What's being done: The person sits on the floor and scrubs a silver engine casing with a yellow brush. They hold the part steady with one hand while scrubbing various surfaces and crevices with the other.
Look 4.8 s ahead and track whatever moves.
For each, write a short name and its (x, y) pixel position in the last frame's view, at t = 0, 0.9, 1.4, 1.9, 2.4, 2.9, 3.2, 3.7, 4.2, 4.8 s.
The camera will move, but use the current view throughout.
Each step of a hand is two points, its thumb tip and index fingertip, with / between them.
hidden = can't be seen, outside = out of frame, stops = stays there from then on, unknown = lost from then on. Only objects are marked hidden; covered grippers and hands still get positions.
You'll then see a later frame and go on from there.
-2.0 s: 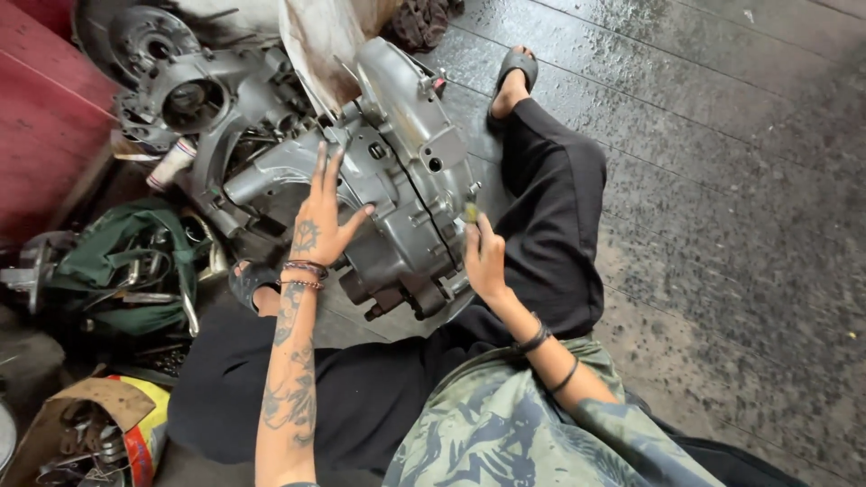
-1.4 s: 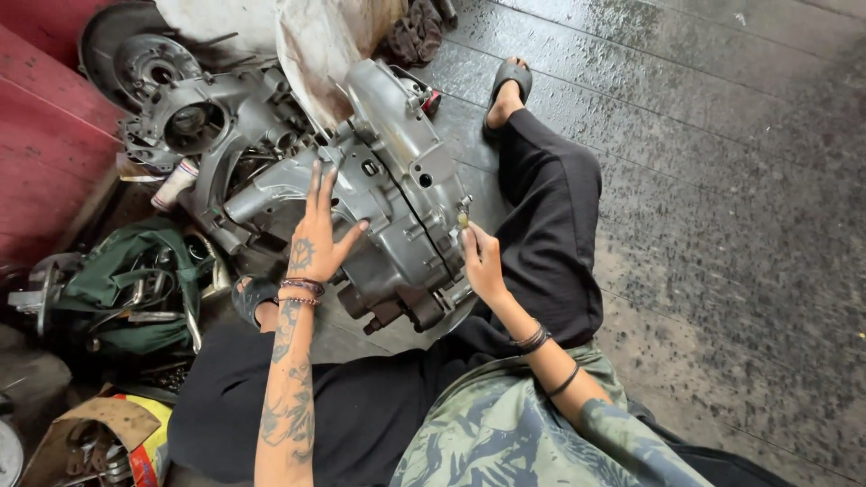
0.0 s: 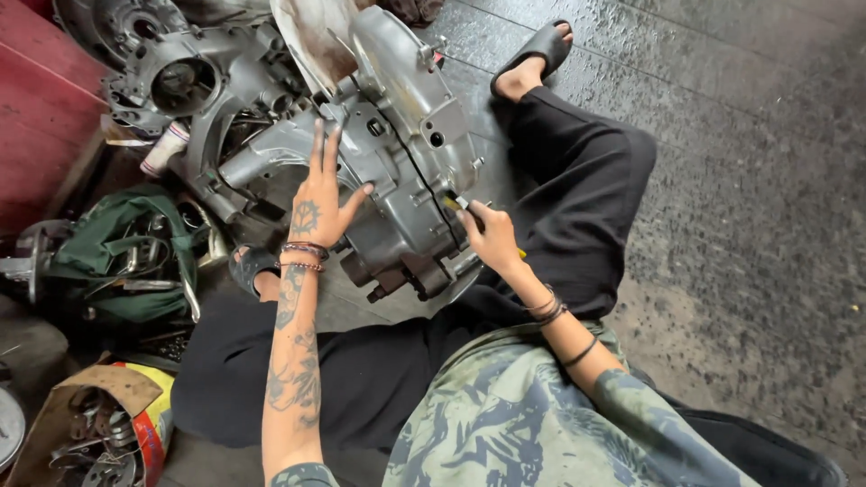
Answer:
yellow-handled brush: (483, 227) (496, 192) (499, 188) (500, 212) (498, 214) (497, 223) (493, 222) (492, 231) (494, 227) (501, 233)
right hand: (460, 214)/(470, 224) (471, 208)/(475, 201) (471, 201)/(479, 175) (488, 215)/(480, 207) (504, 219)/(498, 208) (498, 225)/(503, 223) (499, 226)/(504, 233) (498, 240)/(499, 236) (501, 238)/(499, 221) (513, 246)/(513, 239)

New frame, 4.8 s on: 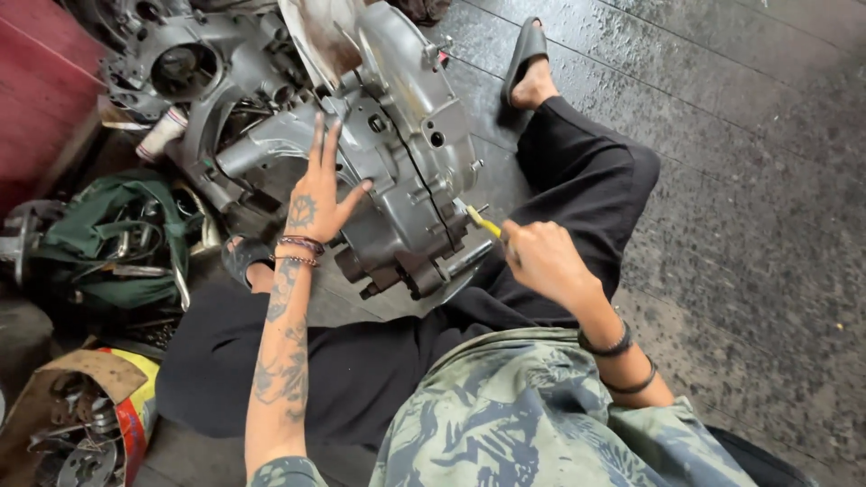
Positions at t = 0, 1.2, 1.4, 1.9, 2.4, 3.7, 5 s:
yellow-handled brush: (502, 237) (480, 213) (454, 243) (467, 230) (423, 259) (409, 192) (365, 243)
left hand: (370, 180)/(338, 121) (377, 182)/(345, 122) (376, 182)/(345, 122) (379, 181)/(347, 122) (379, 179)/(348, 120) (381, 180)/(373, 169) (365, 239)/(353, 224)
right hand: (513, 250)/(513, 243) (475, 215)/(493, 210) (449, 247)/(466, 237) (473, 240)/(473, 229) (416, 256)/(404, 258) (408, 198)/(403, 214) (400, 317)/(381, 275)

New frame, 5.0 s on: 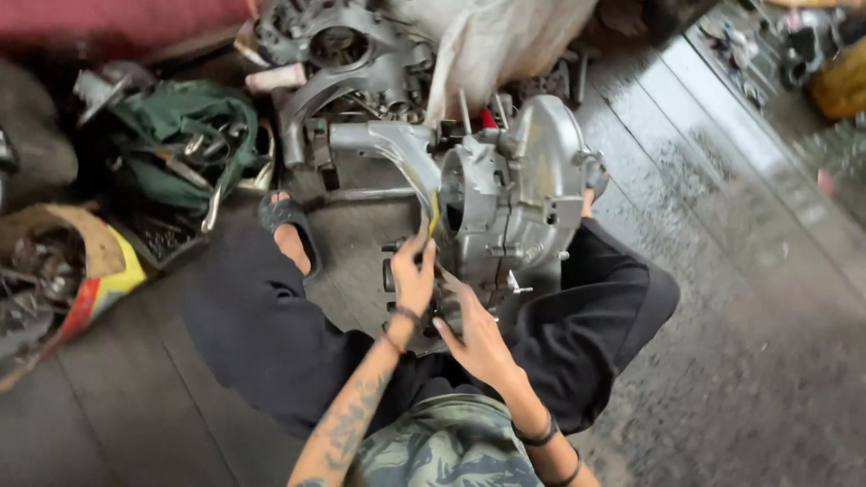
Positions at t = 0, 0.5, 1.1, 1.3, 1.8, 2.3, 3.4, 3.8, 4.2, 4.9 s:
yellow-handled brush: (428, 243) (402, 203) (406, 231) (399, 220) (395, 229) (401, 244) (411, 231) (403, 236) (395, 243) (396, 220)
left hand: (431, 240)/(427, 223) (412, 203)/(416, 197) (414, 237)/(415, 223) (415, 217)/(414, 207) (408, 225)/(409, 213) (414, 242)/(416, 232) (441, 226)/(437, 209) (436, 239)/(433, 220) (425, 241)/(424, 227) (426, 216)/(426, 216)
right hand: (438, 318)/(444, 275) (493, 326)/(488, 288) (601, 233)/(600, 212) (590, 221)/(583, 217) (578, 233)/(572, 224) (575, 239)/(577, 238) (578, 248)/(569, 224) (578, 247)/(571, 229) stops

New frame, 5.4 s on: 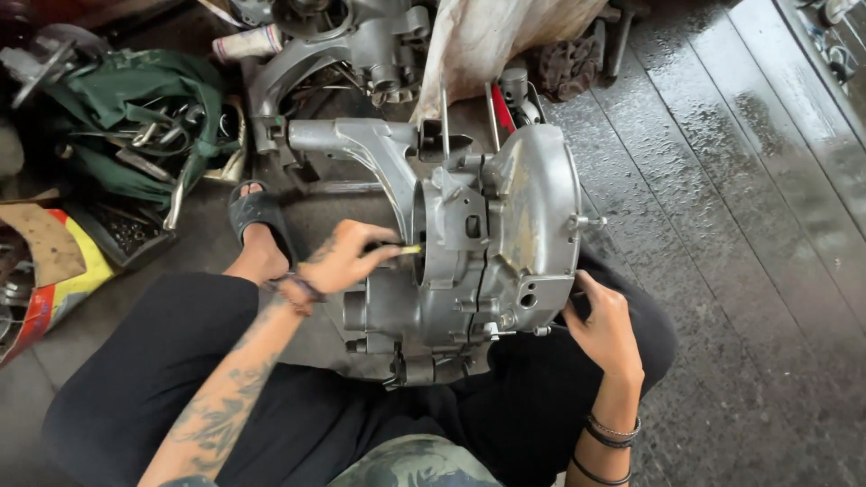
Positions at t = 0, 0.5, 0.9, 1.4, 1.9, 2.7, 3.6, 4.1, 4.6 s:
yellow-handled brush: (363, 254) (345, 261) (345, 262) (364, 265) (365, 256) (365, 217) (367, 238) (368, 235) (357, 220)
left hand: (397, 253)/(400, 246) (383, 260)/(384, 256) (381, 268)/(386, 248) (404, 274)/(402, 261) (406, 265)/(403, 243) (396, 224)/(391, 216) (395, 237)/(396, 237) (385, 229)/(392, 226) (375, 209)/(385, 205)
right hand: (567, 301)/(565, 284) (568, 301)/(565, 280) (570, 303)/(566, 281) (569, 299)/(566, 282) (574, 288)/(578, 262) (566, 292)/(571, 273) (565, 294)/(568, 277) stops

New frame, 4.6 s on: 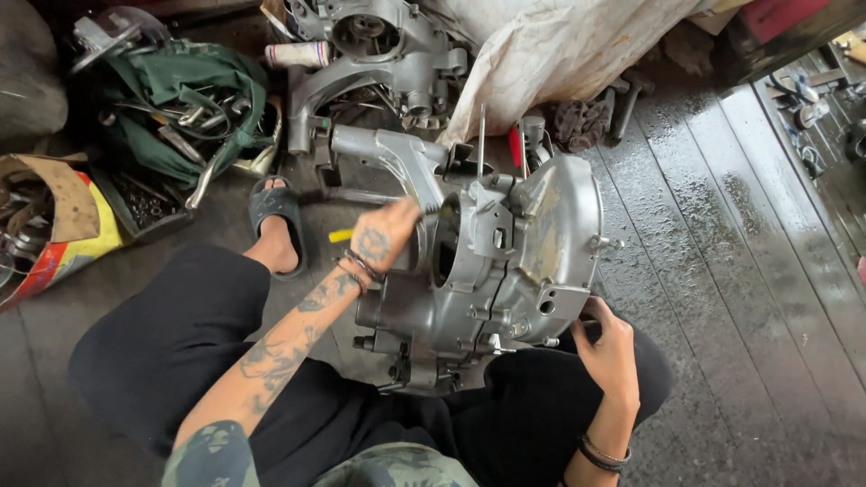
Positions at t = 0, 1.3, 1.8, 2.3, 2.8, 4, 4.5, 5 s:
yellow-handled brush: (388, 223) (399, 225) (410, 228) (397, 234) (399, 229) (384, 255) (397, 242) (409, 190)
left hand: (406, 216)/(416, 214) (434, 233)/(428, 228) (447, 233)/(440, 232) (428, 246)/(424, 244) (436, 238)/(431, 231) (415, 265)/(409, 260) (422, 242)/(432, 234) (448, 198)/(446, 196)

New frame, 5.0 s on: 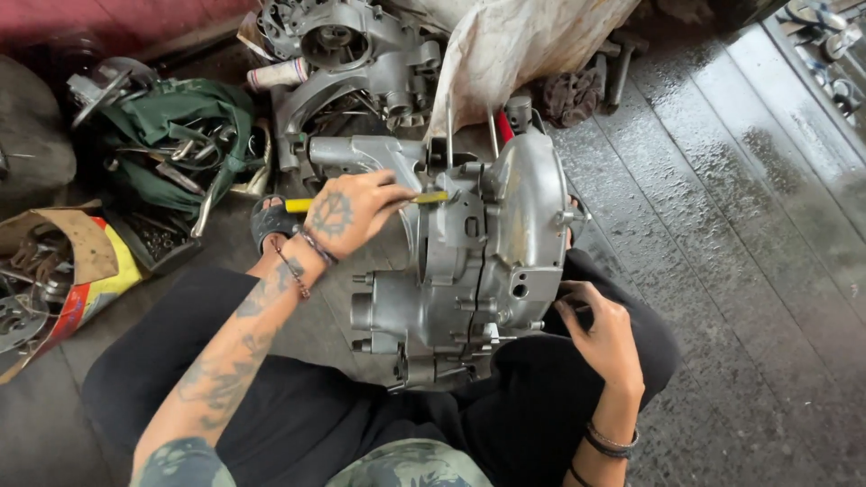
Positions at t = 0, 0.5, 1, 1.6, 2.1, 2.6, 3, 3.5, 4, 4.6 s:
yellow-handled brush: (367, 202) (383, 179) (380, 156) (392, 127) (385, 139) (406, 116) (435, 157) (395, 152) (400, 164) (427, 144)
left hand: (406, 203)/(406, 202) (417, 177)/(417, 173) (414, 181)/(413, 168) (411, 162)/(410, 159) (415, 167)/(415, 165) (429, 146)/(429, 141) (460, 188)/(462, 176) (421, 169)/(419, 166) (438, 182)/(429, 175) (451, 175)/(450, 170)

